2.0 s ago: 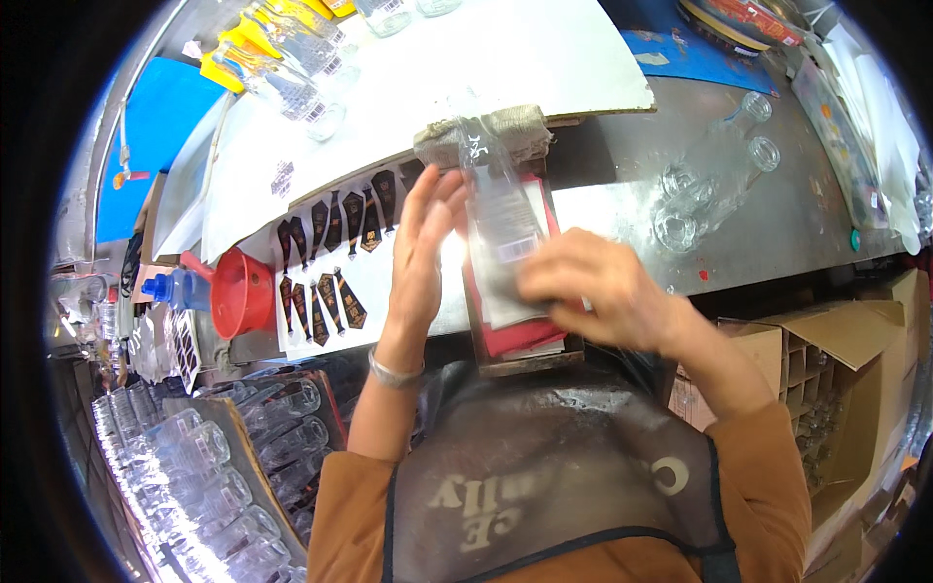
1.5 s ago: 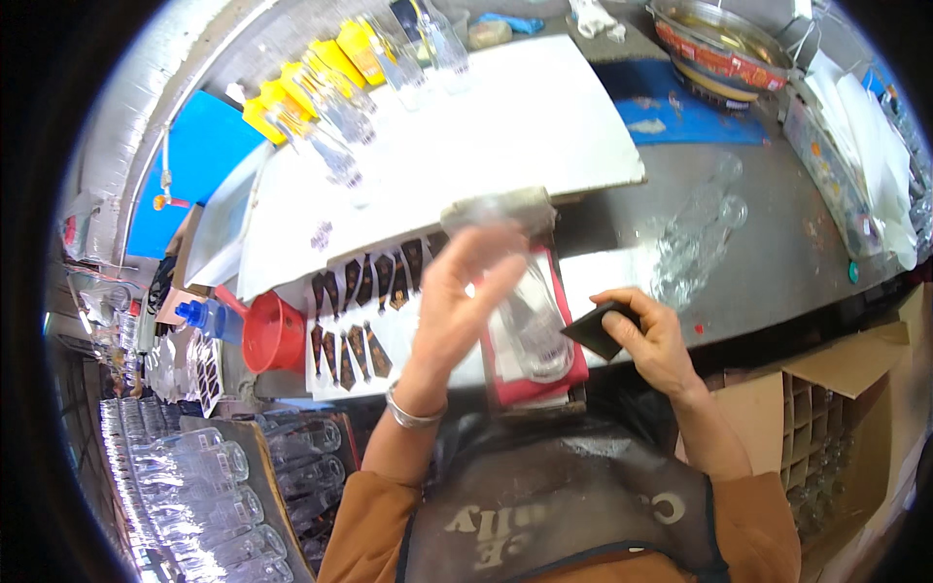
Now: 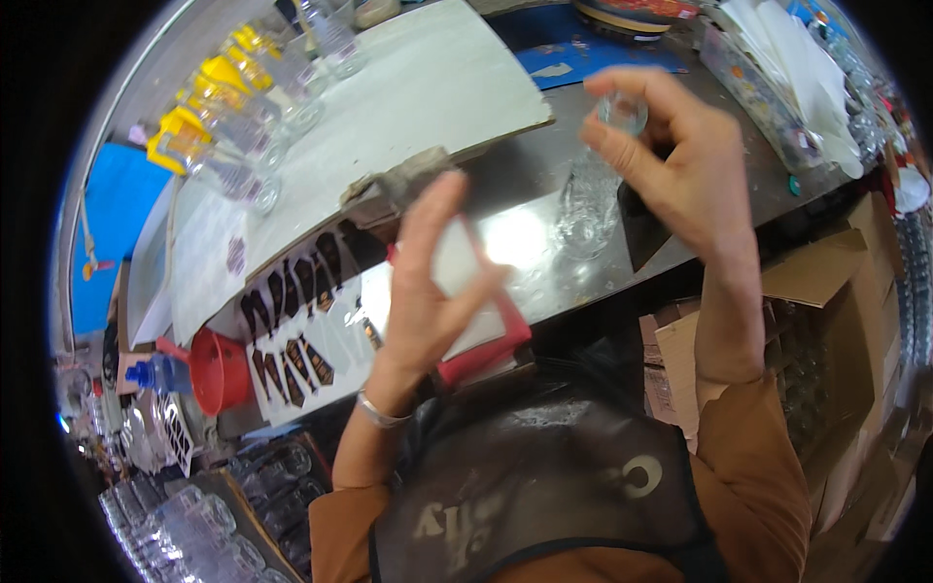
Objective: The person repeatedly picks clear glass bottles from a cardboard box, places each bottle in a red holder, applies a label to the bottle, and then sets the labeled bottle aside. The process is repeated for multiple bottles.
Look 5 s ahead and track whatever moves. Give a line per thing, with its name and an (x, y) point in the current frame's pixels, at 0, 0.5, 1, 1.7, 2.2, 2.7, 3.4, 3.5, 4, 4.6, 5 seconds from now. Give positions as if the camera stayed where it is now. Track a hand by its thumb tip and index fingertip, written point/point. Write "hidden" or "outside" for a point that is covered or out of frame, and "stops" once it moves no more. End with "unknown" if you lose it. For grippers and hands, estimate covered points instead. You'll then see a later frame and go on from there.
clear glass bottle: (598, 189) (426, 241) (430, 247) (433, 248) (433, 248) (433, 248) (424, 243) stops
black squeegee card: (644, 226) (505, 326) (519, 342) (560, 334) (564, 332) (551, 324) (506, 322) (504, 321) (508, 320) (518, 335) (517, 335)
black tie-shaped label: (318, 363) (318, 363) (318, 363) (318, 363) (328, 372) (357, 341) (432, 267) (431, 266) (429, 260) stops
left hand: (493, 259)/(439, 171) (430, 260)/(390, 231) (417, 267)/(379, 234) (345, 351)/(316, 329) (341, 399)/(336, 391) (409, 267)/(402, 260) (429, 263)/(408, 209) (428, 263)/(408, 210) (430, 267)/(396, 211) (430, 287)/(401, 247) (433, 288)/(402, 248)
right hand: (581, 136)/(585, 94) (452, 263)/(455, 221) (480, 286)/(475, 240) (528, 275)/(522, 244) (535, 270)/(528, 255) (519, 264)/(512, 246) (445, 275)/(451, 230) (445, 276)/(452, 230) (447, 271)/(451, 231) (452, 280)/(453, 247) (450, 281)/(455, 251)

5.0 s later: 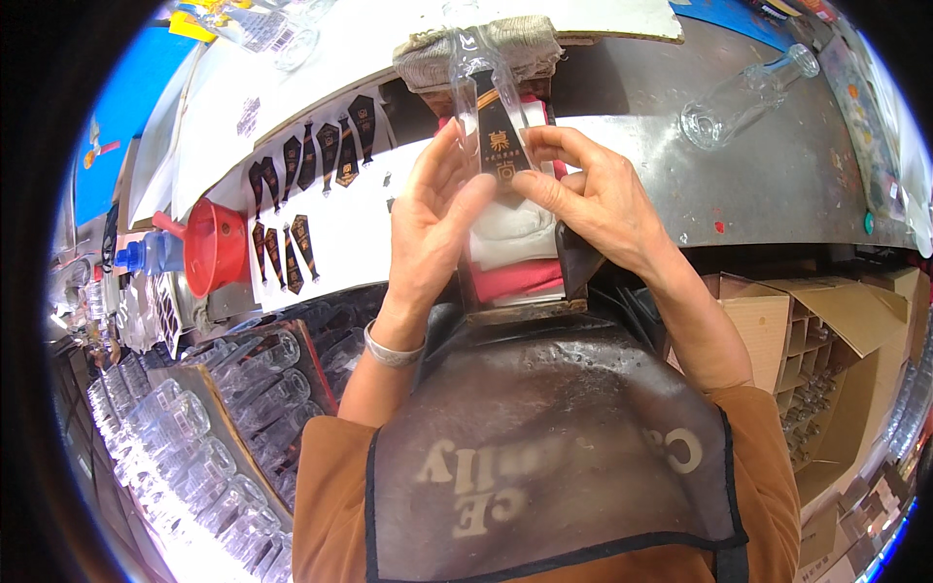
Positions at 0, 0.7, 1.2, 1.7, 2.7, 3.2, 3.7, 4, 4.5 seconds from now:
clear glass bottle: (491, 124) (499, 133) (494, 123) (497, 138) stops
black squeegee card: (580, 265) (594, 216) (578, 233) (584, 130) (555, 28) (578, 148) (563, 143) (572, 119) (528, 42)
black tie-shaped label: (499, 140) (504, 145) (500, 139) (504, 154) stops
left hand: (489, 182)/(458, 126) (498, 186)/(450, 125) (503, 190)/(450, 124) (507, 193)/(457, 128) (457, 49)/(470, 104) (455, 58)/(483, 103) (445, 71)/(493, 100) (428, 74)/(478, 96) (517, 256)/(444, 145)
right hand: (517, 179)/(526, 145) (559, 141)/(536, 160) (528, 177)/(528, 167) (578, 114)/(557, 95) (575, 10)/outside (510, 49)/(520, 97) (487, 55)/(514, 115) (546, 45)/(524, 78) (536, 59)/(508, 27)

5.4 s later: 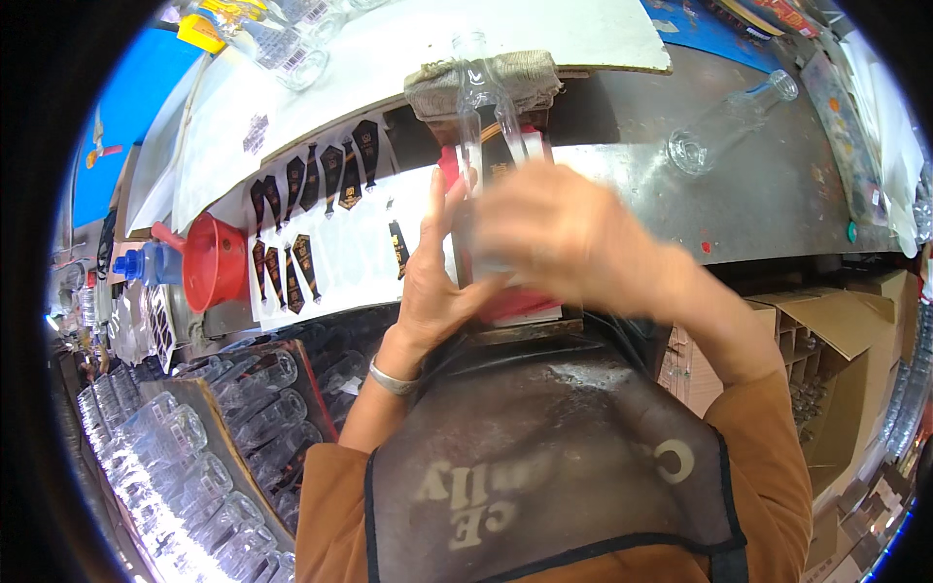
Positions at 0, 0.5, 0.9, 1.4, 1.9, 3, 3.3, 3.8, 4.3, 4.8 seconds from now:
black squeegee card: (543, 187) (548, 249) (530, 45) (603, 108) (567, 128) (568, 143) (526, 86) hidden hidden hidden
black tie-shaped label: (496, 153) (492, 179) (504, 194) (497, 204) (501, 197) (503, 201) (506, 200) (508, 168) (501, 180) (503, 186)
left hand: (507, 271)/(439, 173) (497, 274)/(439, 176) (493, 259)/(446, 163) (477, 94)/(479, 143) (462, 119)/(487, 130) (482, 115)/(484, 130) (486, 118)/(484, 131) (430, 158)/(414, 131) (520, 290)/(441, 170) (524, 259)/(446, 163)
right hand: (512, 225)/(490, 212) (561, 248)/(541, 219) (530, 40)/(518, 10) (615, 82)/(603, 59) (575, 92)/(553, 90) (559, 108)/(548, 98) (535, 66)/(519, 42) (529, 237)/(495, 228) (522, 253)/(491, 235) (545, 164)/(517, 137)

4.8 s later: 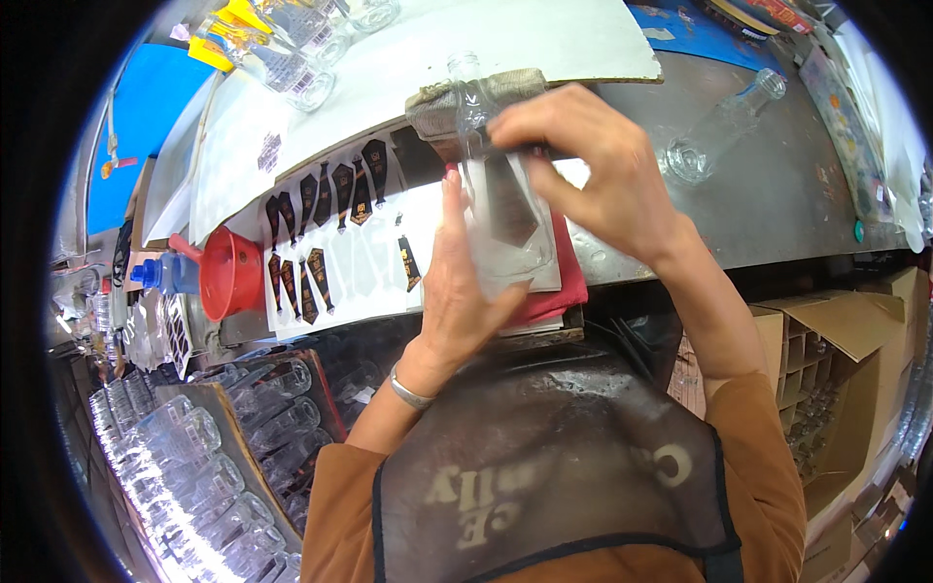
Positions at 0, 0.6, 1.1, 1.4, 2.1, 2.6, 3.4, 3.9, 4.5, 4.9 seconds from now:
clear glass bottle: (493, 182) (506, 169) (517, 170) (517, 170) (496, 168) (492, 175) (498, 186) (497, 187) (503, 183) (501, 173)
black squeegee card: hidden (601, 306) (622, 319) (617, 321) (606, 305) (598, 293) (580, 261) (572, 181) (508, 147) (584, 102)
clear barcode label: (270, 152) (270, 152) (270, 152) (273, 158) (495, 178) (496, 198) (499, 192) (500, 190) (505, 198) (497, 192)
left hand: (526, 270)/(449, 180) (529, 268)/(454, 180) (310, 181)/(267, 165) (294, 180)/(271, 161) (477, 205)/(481, 190) (499, 220)/(483, 152) (495, 211)/(477, 155) (492, 213)/(480, 159) (514, 262)/(444, 164) (503, 271)/(458, 189)
right hand: (541, 179)/(511, 154) (557, 211)/(541, 209) (588, 231)/(589, 203) (585, 241)/(582, 205) (531, 271)/(538, 185) (546, 244)/(546, 186) (514, 191)/(522, 163) (581, 157)/(565, 140) (515, 117)/(490, 82) (589, 60)/(562, 60)

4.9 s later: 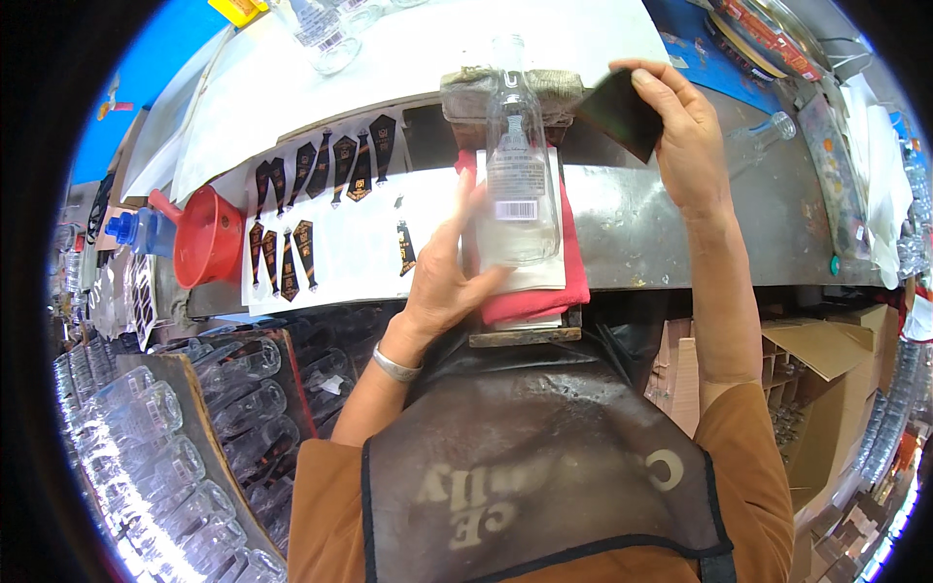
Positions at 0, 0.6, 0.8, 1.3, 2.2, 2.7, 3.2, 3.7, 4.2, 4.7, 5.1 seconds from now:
clear glass bottle: (516, 168) (517, 167) (517, 168) (518, 167) (523, 181) (515, 155) (506, 168) (501, 176) (525, 177) outside outside
black squeegee card: (620, 112) (584, 239) (585, 240) (584, 239) (482, 137) (515, 177) (544, 214) (565, 124) (609, 203) (696, 273) (791, 232)
clear barcode label: (516, 184) (519, 184) (520, 184) (522, 183) (536, 193) (524, 165) (519, 191) (518, 190) (544, 197) hidden hidden
left hand: (505, 265)/(474, 176) (504, 264)/(492, 179) (502, 263)/(492, 179) (505, 263)/(495, 179) (530, 258)/(448, 165) (525, 263)/(455, 164) (515, 266)/(464, 170) (515, 272)/(470, 171) (488, 120)/(494, 113) outside outside
right hand: (634, 75)/(606, 70) (533, 162)/(537, 161) (535, 162)/(536, 160) (536, 165)/(532, 160) (510, 126)/(487, 110) (544, 236)/(529, 213) (582, 211)/(571, 191) (582, 132)/(577, 99) (577, 111)/(550, 106) (668, 179)/(644, 133) (822, 169)/(831, 145)

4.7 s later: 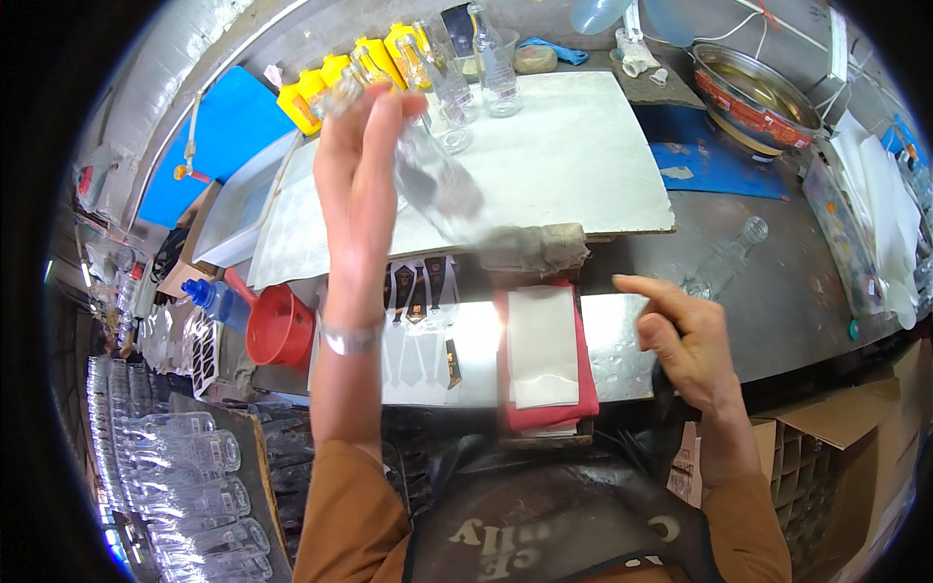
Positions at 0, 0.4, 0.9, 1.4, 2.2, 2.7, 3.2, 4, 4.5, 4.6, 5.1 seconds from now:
clear glass bottle: (415, 163) (401, 134) (418, 155) stops
clear glass bottle: (722, 265) (722, 265) (697, 282) (528, 297) (515, 308) (515, 308) (515, 308) (532, 300) (530, 299) (531, 298) (532, 310)
black squeegee card: (663, 386) (770, 323) (737, 303) (589, 388) (634, 414) (630, 423) (614, 405) (586, 376) (579, 382) (578, 382) (593, 389)
black tie-shaped label: (365, 358) (365, 358) (365, 358) (365, 358) (365, 358) (387, 377) (433, 363) (536, 330) stops
left hand: (389, 103)/(391, 93) (391, 75)/(378, 77) (561, 265)/(517, 178) (533, 320)/(503, 278) (418, 411)/(383, 378) (372, 392)/(386, 381) (386, 362)/(458, 307) (527, 329)/(517, 270) (528, 327)/(523, 274) (528, 327)/(524, 273) (512, 327)/(495, 277)
right hand: (635, 315)/(617, 278) (793, 253)/(801, 223) (721, 223)/(722, 216) (555, 320)/(557, 289) (615, 343)/(607, 330) (615, 352)/(604, 341) (511, 349)/(505, 337) (546, 303)/(552, 284) (538, 323)/(547, 293) (538, 324)/(547, 297) (552, 321)/(552, 301)

